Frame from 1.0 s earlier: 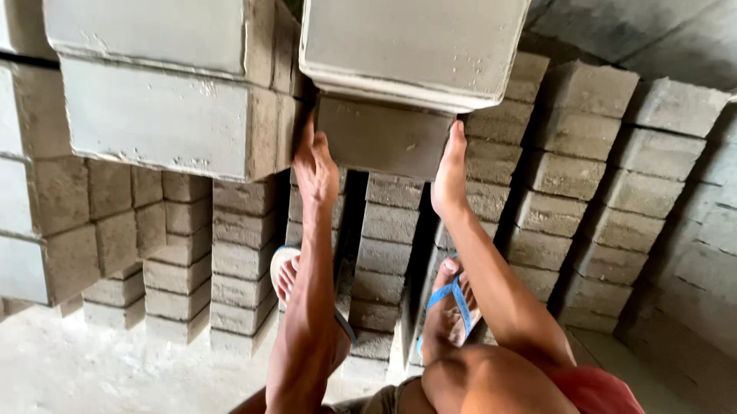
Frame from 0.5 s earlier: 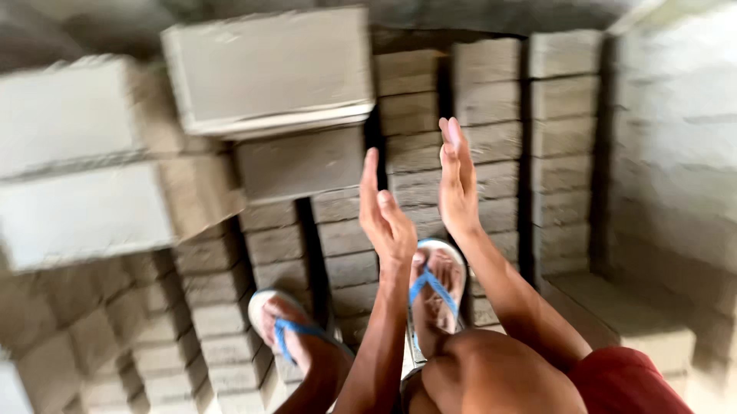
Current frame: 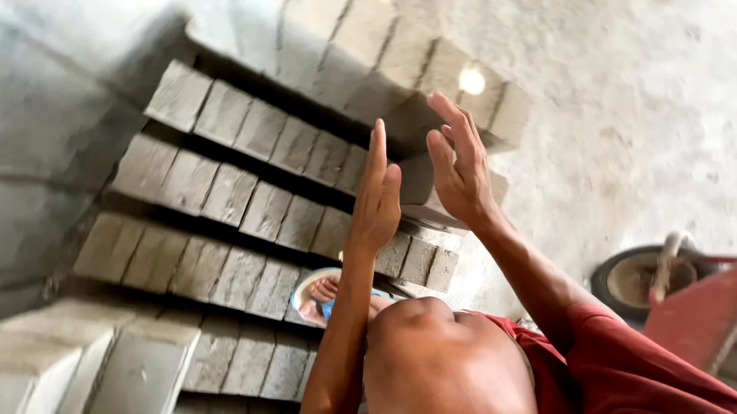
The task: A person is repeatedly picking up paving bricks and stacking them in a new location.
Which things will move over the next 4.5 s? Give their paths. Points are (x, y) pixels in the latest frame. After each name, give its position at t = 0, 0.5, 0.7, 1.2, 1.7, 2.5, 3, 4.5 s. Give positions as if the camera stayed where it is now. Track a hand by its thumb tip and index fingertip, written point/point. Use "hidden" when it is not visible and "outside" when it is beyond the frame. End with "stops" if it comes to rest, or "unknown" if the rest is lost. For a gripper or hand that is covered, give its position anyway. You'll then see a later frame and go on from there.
gray paving brick: (428, 184) (428, 184) (428, 184) (415, 186) (320, 179) outside outside hidden
left hand: (391, 164)/(378, 125) (410, 158)/(402, 133) (408, 157)/(403, 135) (359, 163)/(364, 147) (234, 199)/(269, 187) outside outside outside
right hand: (432, 136)/(434, 98) (416, 168)/(428, 139) (410, 166)/(415, 141) (420, 221)/(407, 147) (342, 218)/(322, 118) (89, 364)/(41, 329) (94, 378)/(50, 329) (181, 8)/outside

